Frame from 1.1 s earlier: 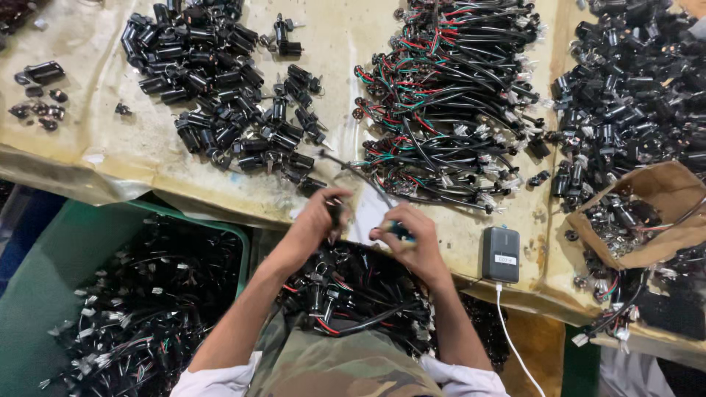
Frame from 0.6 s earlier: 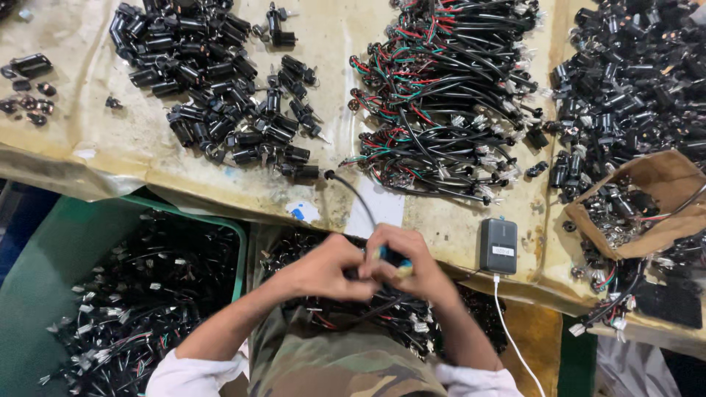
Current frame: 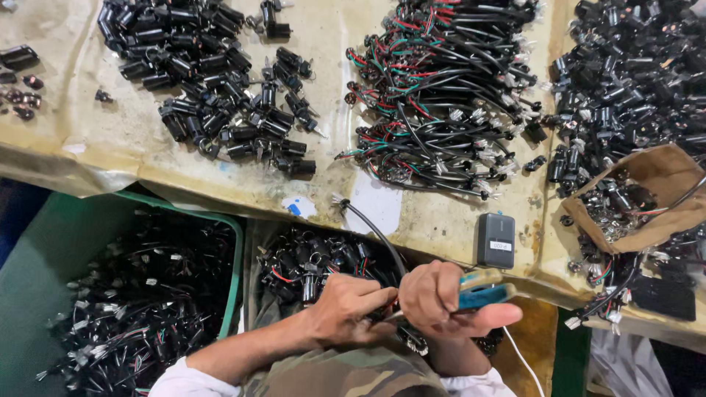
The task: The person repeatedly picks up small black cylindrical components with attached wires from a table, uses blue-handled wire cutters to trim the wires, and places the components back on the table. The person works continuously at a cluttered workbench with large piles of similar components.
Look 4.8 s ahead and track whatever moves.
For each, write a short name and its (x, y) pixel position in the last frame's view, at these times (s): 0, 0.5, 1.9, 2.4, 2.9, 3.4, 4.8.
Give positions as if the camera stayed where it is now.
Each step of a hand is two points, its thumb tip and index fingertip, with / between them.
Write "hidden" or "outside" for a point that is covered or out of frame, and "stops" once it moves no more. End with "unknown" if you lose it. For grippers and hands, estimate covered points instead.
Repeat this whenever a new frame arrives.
blue-handled wire cutters: (477, 293) (461, 309) (372, 211) (475, 239) (408, 252) (490, 288) (430, 92)
black cylindrical switch body: (366, 282) (378, 293) (338, 214) (355, 246) hidden hidden hidden
black cable with connector: (384, 240) (381, 231) (420, 190) (408, 179) (408, 179) (408, 179) hidden
black cylindrical switch body: hidden hidden hidden hidden (360, 263) (401, 276) (316, 112)
black cable with connector: hidden hidden hidden hidden (415, 201) (452, 221) hidden
left hand: (389, 327)/(386, 302) (391, 309)/(389, 289) (360, 222)/(340, 201) (372, 262)/(375, 243) (374, 274)/(372, 260) (401, 282)/(399, 265) (327, 131)/(332, 117)
right hand: (513, 322)/(448, 311) (474, 335)/(433, 311) (372, 223)/(372, 199) (402, 235)/(412, 226) (384, 262)/(397, 258) (472, 289)/(449, 286) (425, 101)/(440, 99)

